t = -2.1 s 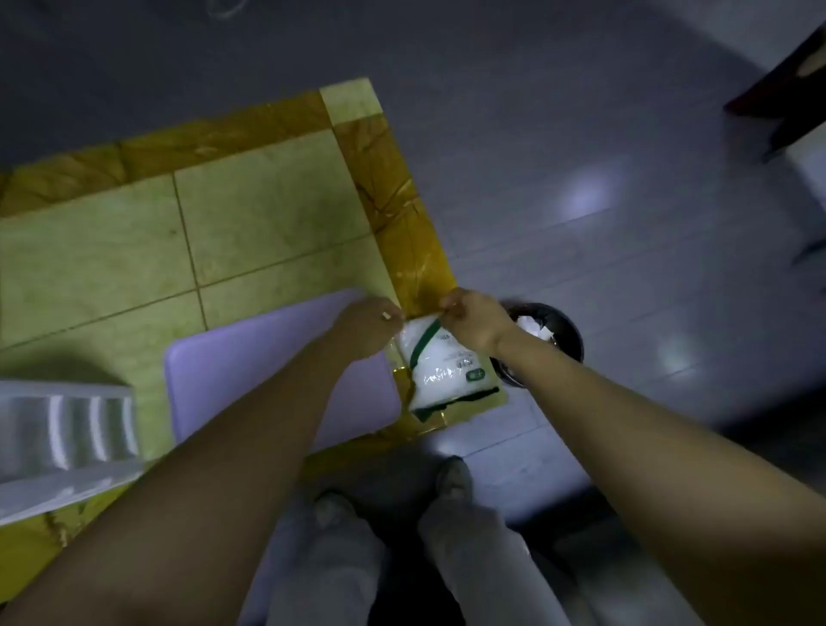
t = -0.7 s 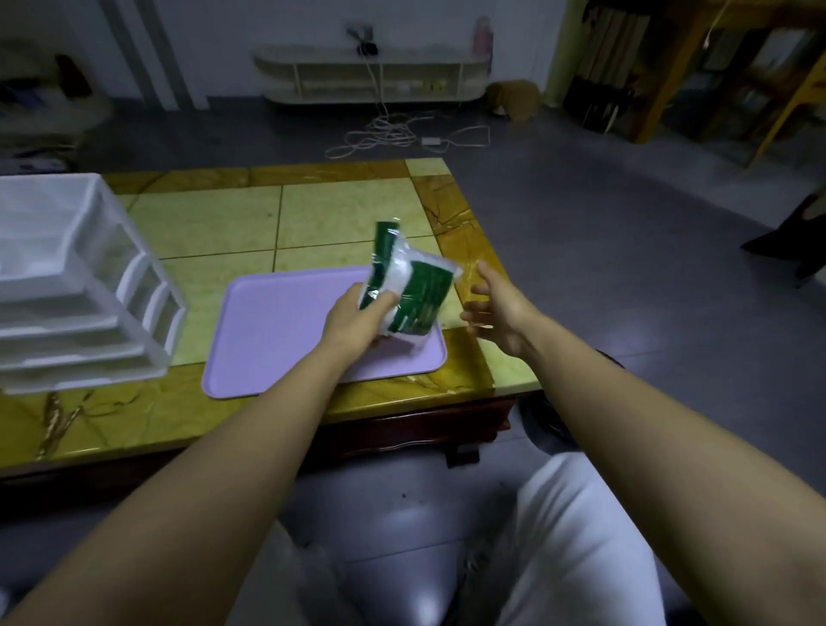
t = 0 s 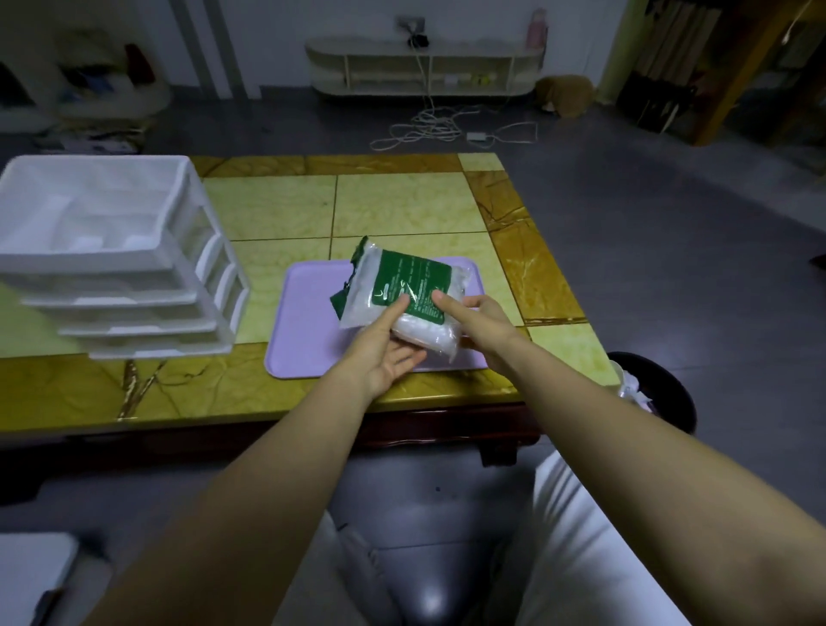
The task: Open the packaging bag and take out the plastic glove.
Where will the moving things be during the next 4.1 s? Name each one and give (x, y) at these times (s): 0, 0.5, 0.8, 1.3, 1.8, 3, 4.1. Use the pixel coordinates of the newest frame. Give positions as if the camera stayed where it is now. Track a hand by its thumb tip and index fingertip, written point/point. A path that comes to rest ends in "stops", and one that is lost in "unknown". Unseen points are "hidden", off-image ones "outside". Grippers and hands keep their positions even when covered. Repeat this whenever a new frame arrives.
green and clear packaging bag: (401, 296) (379, 306) (383, 304) (385, 302) (373, 271) (404, 259) (425, 252)
left hand: (416, 299)/(418, 316) (394, 301)/(388, 320) (398, 301)/(387, 316) (392, 300)/(388, 315) (372, 276)/(349, 279) (395, 245)/(387, 248) (413, 259)/(353, 250)
right hand: (430, 295)/(447, 306) (429, 324)/(439, 328) (438, 313)/(449, 310) (437, 309)/(451, 309) (450, 250)/(468, 242) (421, 248)/(424, 252) (457, 234)/(448, 265)

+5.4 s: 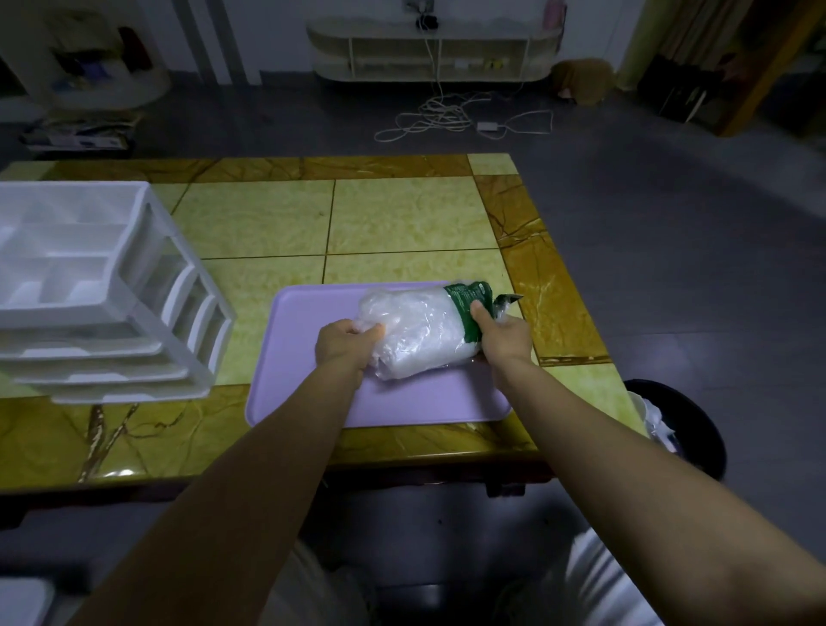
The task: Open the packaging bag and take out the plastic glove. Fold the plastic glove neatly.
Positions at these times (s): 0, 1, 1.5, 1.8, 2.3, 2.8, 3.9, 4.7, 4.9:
green and clear packaging bag: (445, 323) (518, 314) (490, 331) (496, 326) (556, 309) (587, 335) (550, 313) (548, 284) (547, 288)
stack of clear plastic gloves: (410, 333) (440, 337) (419, 340) (413, 342) (404, 339) (389, 330) (394, 340) stops
single clear plastic glove: hidden (351, 334) (309, 323) stops
left hand: (382, 325)/(368, 333) (418, 355)/(393, 313) (441, 351)/(428, 295) (417, 347)/(409, 315) (422, 334)/(408, 289) (391, 343)/(397, 301) (511, 336)/(493, 326) (470, 324)/(486, 320) (389, 318)/(403, 308)
right hand: (471, 302)/(483, 337) (532, 323)/(535, 320) (498, 348)/(505, 348) (508, 337)/(509, 337) (552, 313)/(553, 325) (608, 339)/(601, 348) (586, 358)/(593, 349) (538, 358)/(547, 330) (497, 342)/(495, 320)

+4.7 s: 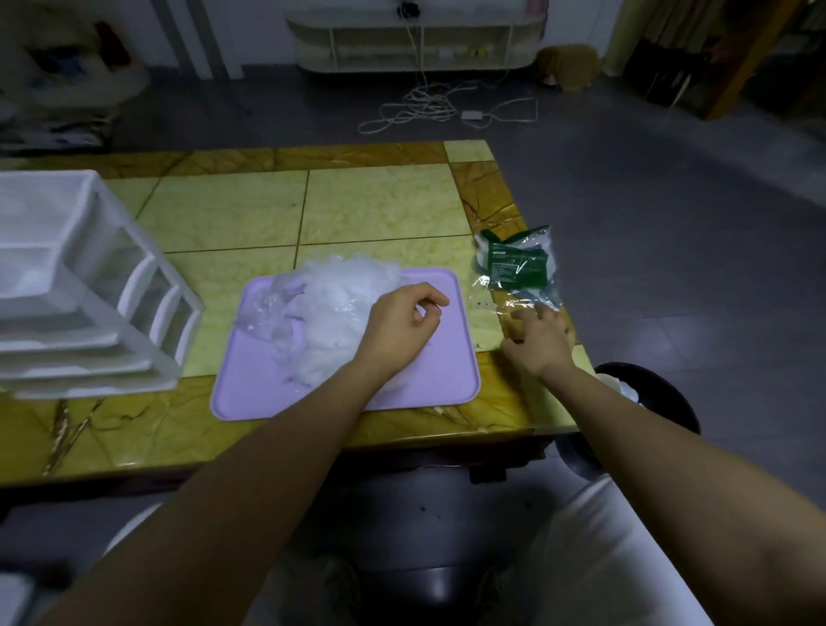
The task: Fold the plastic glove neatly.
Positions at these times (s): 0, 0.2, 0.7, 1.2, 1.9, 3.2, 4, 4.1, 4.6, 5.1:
stack of clear plastic gloves: (345, 321) (345, 321) (340, 334) (345, 327) (386, 317) stops
left hand: (429, 307)/(446, 303) (348, 303)/(362, 293) (315, 363)/(283, 334) (315, 342)/(325, 327) (387, 318)/(319, 308) (337, 306)/(308, 296) (363, 348)/(356, 317) (366, 347)/(355, 314) (367, 349)/(356, 318) (373, 345)/(357, 323)
right hand: (505, 341)/(515, 314) (461, 326)/(460, 304) (366, 355)/(394, 297) (337, 334)/(382, 297) (422, 320)/(441, 308) (423, 297)/(433, 317) (432, 285)/(449, 262) (385, 281)/(379, 261) (376, 291)/(373, 272) (388, 340)/(397, 316)

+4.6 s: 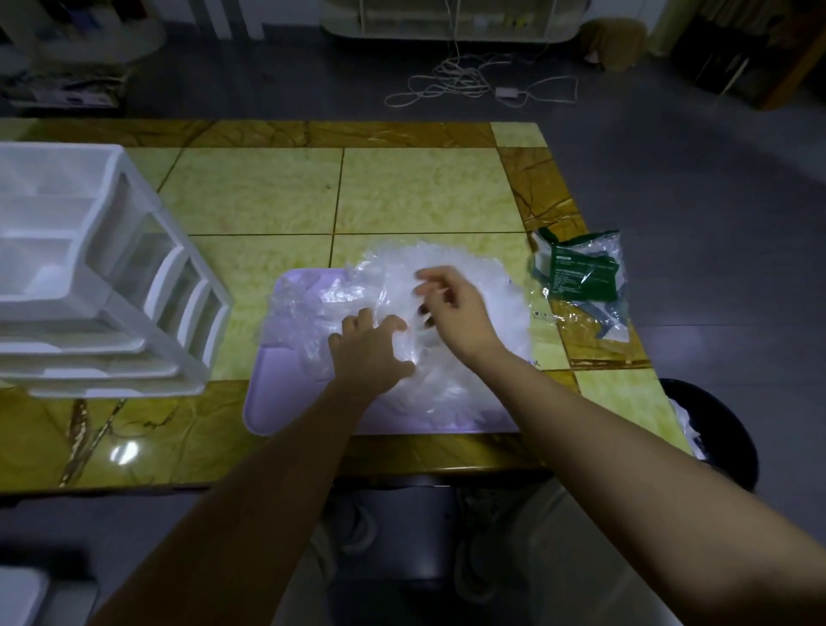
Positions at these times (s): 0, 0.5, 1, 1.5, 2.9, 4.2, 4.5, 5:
stack of clear plastic gloves: (436, 332) (433, 330) (420, 322) (420, 322) (421, 324) (422, 328) (421, 325) (413, 322)
left hand: (414, 360)/(402, 324) (421, 357)/(403, 329) (401, 305)/(394, 273) (377, 272)/(381, 268) (421, 332)/(415, 315) (396, 312)/(398, 314) (397, 293)/(398, 310) (332, 286)/(337, 278)
right hand: (431, 298)/(427, 275) (436, 351)/(445, 323) (445, 308)/(421, 282) (416, 330)/(414, 319) (459, 319)/(466, 314) (459, 304)/(441, 307) (456, 312)/(453, 319) (450, 309)/(455, 305)

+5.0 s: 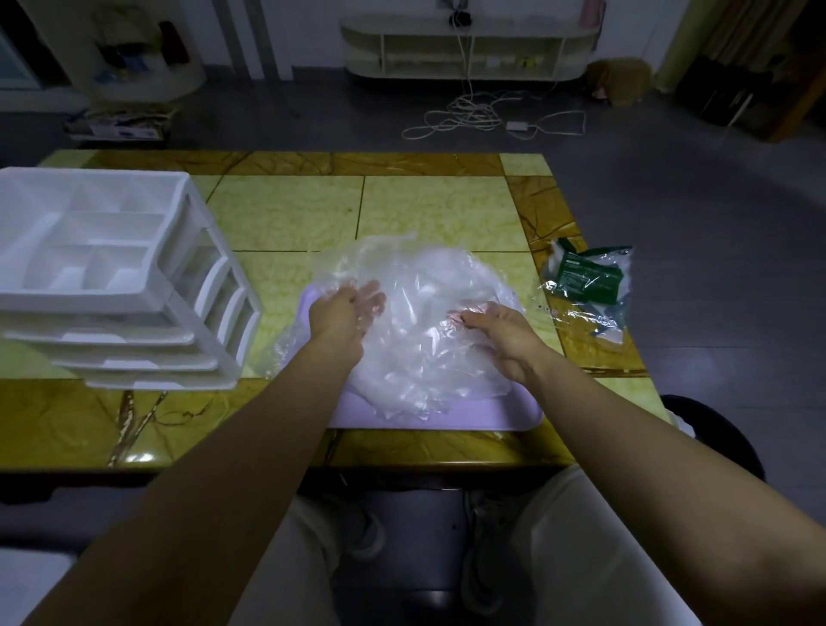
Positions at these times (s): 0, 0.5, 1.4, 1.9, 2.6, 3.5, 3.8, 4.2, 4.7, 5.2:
single clear plastic glove: (284, 350) (284, 350) (284, 350) (284, 350) (272, 356) (375, 362) (404, 355) (428, 344) (446, 287) hidden
left hand: (354, 294)/(359, 287) (404, 347)/(403, 349) (422, 335)/(391, 307) (410, 303)/(399, 321) (312, 344)/(299, 312) (330, 308)/(355, 333) (385, 327)/(383, 330) (395, 325)/(387, 329) (409, 268)/(415, 260) (382, 320)/(357, 302)
right hand: (457, 315)/(462, 312) (461, 287)/(439, 310) (443, 327)/(438, 319) (450, 329)/(446, 323) (430, 346)/(424, 335) (424, 326)/(441, 323) (434, 329)/(452, 320) (470, 301)/(471, 304) (497, 268)/(495, 249) (468, 345)/(452, 328)

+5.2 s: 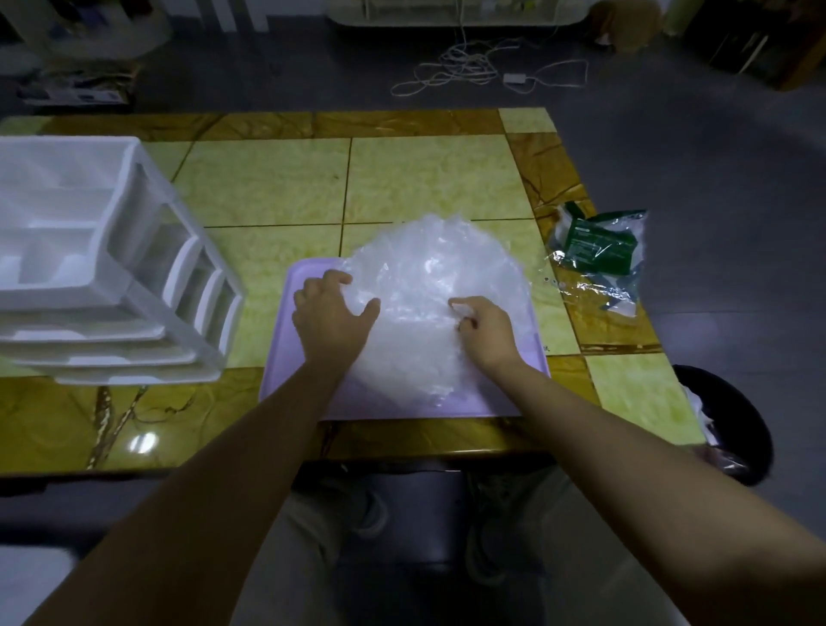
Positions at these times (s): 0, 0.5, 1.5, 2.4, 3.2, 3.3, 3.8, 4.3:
stack of clear plastic gloves: (430, 310) (421, 317) (424, 315) (428, 318) (423, 324) (424, 327) (422, 325) (414, 338)
left hand: (376, 301)/(348, 282) (378, 315)/(310, 289) (403, 339)/(383, 354) (387, 294)/(363, 277) (375, 344)/(354, 337) (387, 326)/(379, 336) (427, 306)/(430, 319) (391, 316)/(391, 314)
right hand: (471, 325)/(452, 306) (446, 323)/(439, 296) (433, 346)/(444, 350) (452, 305)/(464, 321) (471, 317)/(476, 333) (472, 318)/(477, 332) (451, 337)/(447, 349) (515, 356)/(471, 285)

